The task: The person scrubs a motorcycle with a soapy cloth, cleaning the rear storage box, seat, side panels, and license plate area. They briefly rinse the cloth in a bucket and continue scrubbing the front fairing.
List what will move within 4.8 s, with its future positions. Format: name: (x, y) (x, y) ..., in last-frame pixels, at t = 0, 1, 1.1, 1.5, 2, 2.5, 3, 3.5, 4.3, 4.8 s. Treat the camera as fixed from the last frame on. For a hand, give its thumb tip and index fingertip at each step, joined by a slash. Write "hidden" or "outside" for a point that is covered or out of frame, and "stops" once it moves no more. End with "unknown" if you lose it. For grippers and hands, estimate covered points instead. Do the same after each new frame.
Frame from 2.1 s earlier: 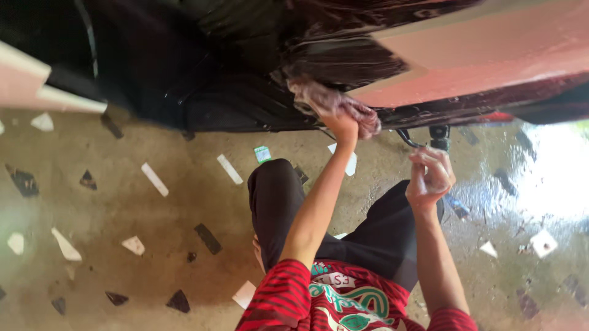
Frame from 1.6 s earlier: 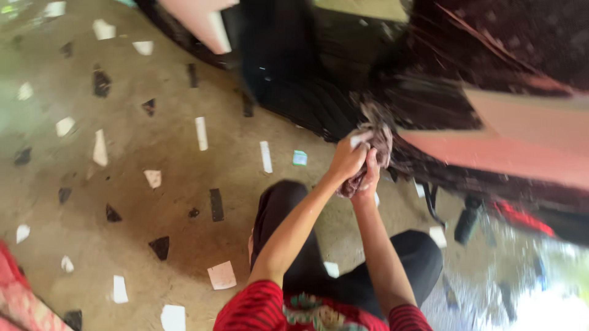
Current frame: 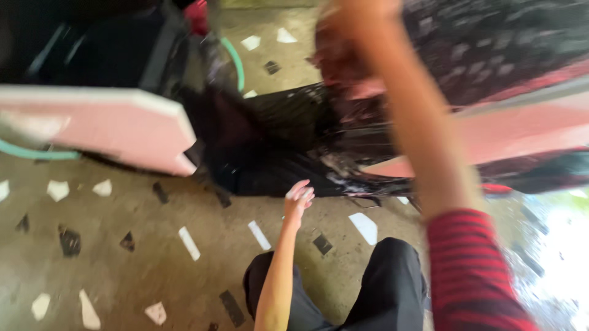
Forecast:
soapy mauve cloth: (342, 57) outside outside outside outside outside outside outside outside outside
left hand: (310, 191)/(308, 183) outside outside outside outside outside outside outside outside outside
right hand: (312, 30)/(325, 27) outside outside outside outside outside outside outside outside outside

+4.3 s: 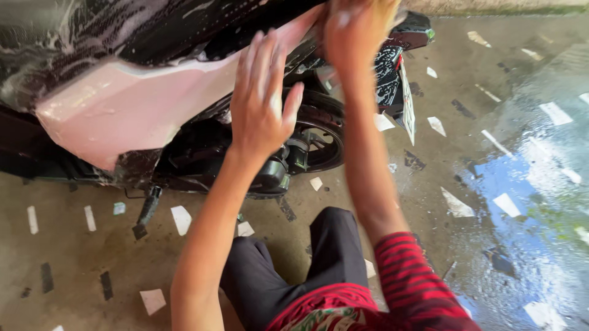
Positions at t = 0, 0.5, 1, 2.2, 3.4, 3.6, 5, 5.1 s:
soapy mauve cloth: (342, 20) (325, 37) (392, 37) (393, 22) outside outside (376, 20) (408, 27)
left hand: (300, 84)/(280, 43) (241, 77)/(229, 53) (318, 88)/(323, 81) (308, 97)/(317, 89) (436, 87)/(438, 63) (415, 66)/(416, 43) (386, 101)/(388, 82) (383, 117)/(366, 87)
right hand: outside (319, 22)/(329, 39) (402, 15)/(400, 13) outside outside outside (380, 45)/(382, 9) (418, 43)/(418, 16)

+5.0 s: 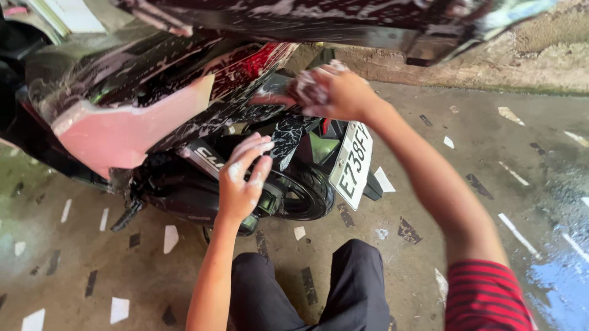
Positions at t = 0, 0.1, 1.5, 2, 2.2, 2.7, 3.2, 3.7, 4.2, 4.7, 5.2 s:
soapy mauve cloth: (311, 89) (333, 98) (296, 199) (291, 217) (261, 169) (284, 155) (283, 146) (283, 154) (282, 162) (255, 129) (273, 185)
left hand: (271, 158)/(272, 142) (281, 173)/(269, 144) (286, 205)/(284, 184) (276, 210)/(296, 193) (272, 174)/(298, 163) (268, 170)/(294, 164) (279, 161)/(285, 139) (310, 110)/(320, 108) (275, 161)/(284, 148) (248, 120)/(253, 116) (255, 184)/(260, 170)
right hand: (313, 110)/(319, 81) (341, 112)/(343, 90) (290, 210)/(294, 182) (277, 217)/(284, 202) (261, 175)/(250, 159) (278, 185)/(276, 165) (260, 206)/(250, 190) (334, 199)/(336, 198) (350, 218)/(351, 215) (366, 228)/(372, 226) (298, 219)/(313, 195)

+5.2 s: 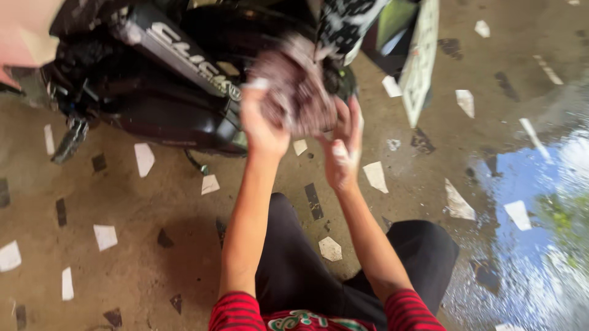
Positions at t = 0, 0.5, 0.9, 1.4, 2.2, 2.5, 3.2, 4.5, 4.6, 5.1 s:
soapy mauve cloth: (293, 89) (317, 144) (384, 171) (430, 9) outside outside (424, 5) (437, 2) outside (402, 7)
left hand: (265, 88)/(270, 64) (292, 138)/(288, 122) (331, 152)/(333, 141) (370, 145)/(368, 113) (358, 63)/(341, 71) (344, 75)/(327, 80) (355, 70)/(336, 60) (417, 50)/(380, 33) (428, 52)/(389, 30) (422, 64)/(397, 34)
right hand: (336, 142)/(352, 104) (366, 123)/(356, 123) (489, 147)/(476, 137) (411, 22)/outside outside outside (386, 38)/(389, 4) (407, 48)/(405, 20) outside outside

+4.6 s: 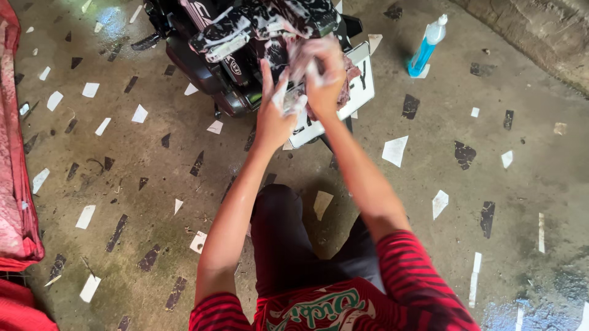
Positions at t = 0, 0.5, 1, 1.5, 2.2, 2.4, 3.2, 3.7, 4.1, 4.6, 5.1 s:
soapy mauve cloth: (320, 69) (300, 63) (332, 73) (359, 81) (346, 115) (344, 103) (359, 111) (387, 178) (340, 161) (285, 113) (289, 121)
left hand: (300, 98)/(289, 72) (299, 105)/(297, 79) (290, 94)/(283, 68) (294, 124)/(277, 102) (257, 127)/(283, 116) (267, 129)/(287, 122) (319, 159)/(328, 155) (343, 179)/(352, 166) (279, 173)/(287, 162) (268, 124)/(278, 109) (264, 122)/(291, 108)
right hand: (313, 59)/(314, 48) (322, 39)/(318, 33) unknown

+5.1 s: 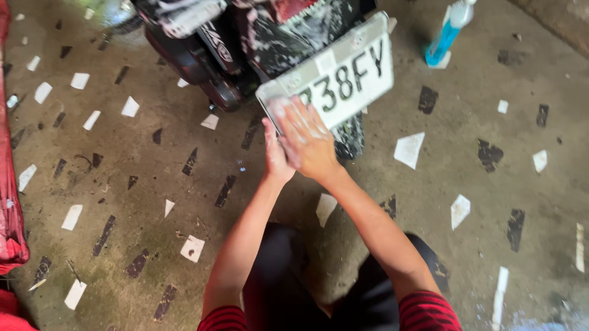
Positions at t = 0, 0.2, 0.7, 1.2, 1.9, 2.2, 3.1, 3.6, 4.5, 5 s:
soapy mauve cloth: (283, 120) (311, 141) (329, 145) (337, 160) (438, 157) (507, 145) (495, 62) (413, 27) (366, 116) (362, 130)
left hand: (253, 120)/(287, 103) (280, 142)/(312, 130) (328, 157)/(328, 139) (337, 161)/(338, 147) (446, 127)/(441, 109) (506, 123)/(527, 104) (462, 62)/(454, 50) (460, 47)/(453, 22) (356, 151)/(347, 141) (353, 139)/(340, 137)
right hand: (285, 137)/(284, 112) (314, 153)/(320, 133) (344, 133)/(361, 112) (339, 164)/(348, 140) (506, 175)/(520, 165) (519, 154)/(522, 147) (513, 36)/(500, 38) (403, 32)/(391, 25) (361, 105)/(350, 98) (373, 121)/(355, 108)

